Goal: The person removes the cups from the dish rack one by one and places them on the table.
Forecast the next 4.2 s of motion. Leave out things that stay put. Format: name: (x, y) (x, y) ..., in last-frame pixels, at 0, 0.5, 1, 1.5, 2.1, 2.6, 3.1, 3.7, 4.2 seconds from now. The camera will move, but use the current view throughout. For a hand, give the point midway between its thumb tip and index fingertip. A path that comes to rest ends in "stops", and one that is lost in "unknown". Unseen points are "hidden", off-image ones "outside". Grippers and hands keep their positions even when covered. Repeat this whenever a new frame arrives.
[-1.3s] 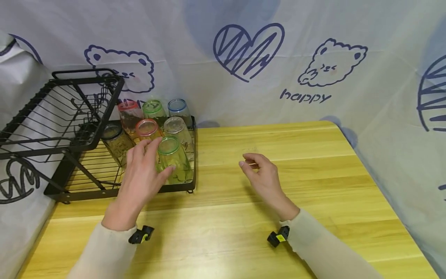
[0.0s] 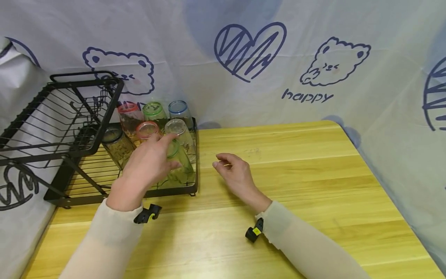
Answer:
green translucent cup: (179, 163) (181, 149) (209, 145) (225, 149) (238, 154) (242, 160) (251, 154) (277, 143) (306, 133)
left hand: (180, 149) (177, 139) (192, 141) (208, 151) (227, 161) (235, 165) (223, 165) (202, 174) (200, 173)
right hand: (214, 159) (222, 149) (235, 137) (245, 137) (249, 143) (242, 151) (251, 145) (274, 131) (299, 118)

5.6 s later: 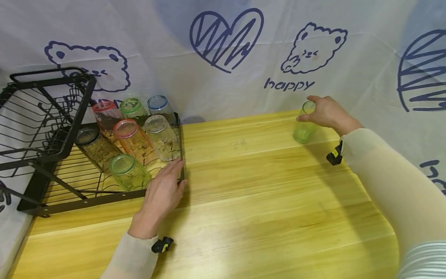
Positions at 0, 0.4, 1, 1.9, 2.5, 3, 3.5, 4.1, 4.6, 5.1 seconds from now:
clear colorless cup: (162, 138) (162, 138) (162, 138) (162, 138) (162, 138) (162, 138) (162, 138) (167, 136) (166, 133) (161, 128)

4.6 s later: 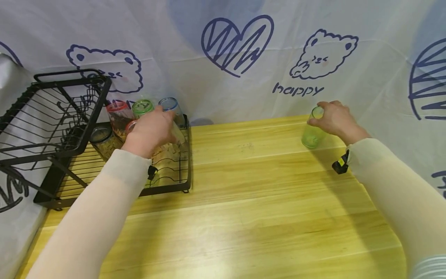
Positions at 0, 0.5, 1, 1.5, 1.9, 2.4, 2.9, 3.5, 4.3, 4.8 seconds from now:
clear colorless cup: (175, 134) (171, 129) (173, 131) (189, 139) (202, 143) (213, 141) (225, 138) (228, 139) (228, 141) (244, 141)
left hand: (177, 129) (168, 122) (167, 125) (180, 138) (191, 142) (202, 140) (213, 139) (216, 141) (215, 145) (212, 151)
right hand: (308, 114) (308, 114) (307, 107) (284, 112) (263, 118) (248, 121) (241, 125) (239, 130) (239, 133) (252, 130)

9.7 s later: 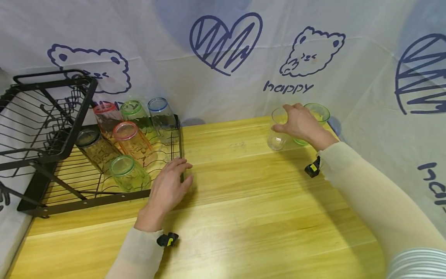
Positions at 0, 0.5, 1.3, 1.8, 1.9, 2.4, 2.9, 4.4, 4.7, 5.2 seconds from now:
blue translucent cup: (163, 119) (163, 119) (163, 119) (167, 116) (167, 116) (168, 116) (169, 115) (170, 121) (178, 128) (189, 139)
left hand: (193, 170) (193, 168) (172, 116) (166, 107) (167, 106) (167, 108) (170, 110) (166, 115) (169, 123) (177, 141)
right hand: (274, 118) (274, 118) (273, 118) (273, 118) (273, 118) (273, 119) (273, 118) (269, 113) (255, 116) (230, 124)

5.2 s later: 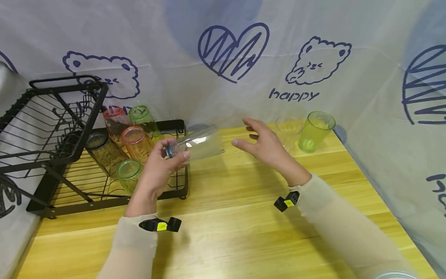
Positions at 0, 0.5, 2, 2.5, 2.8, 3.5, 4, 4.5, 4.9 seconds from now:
blue translucent cup: (195, 145) (206, 154) (229, 149) (245, 141) (248, 140) stops
left hand: (183, 147) (193, 157) (193, 162) (191, 170) stops
right hand: (236, 130) (224, 139) (233, 135) (238, 130) (240, 129) (242, 130) (245, 130) stops

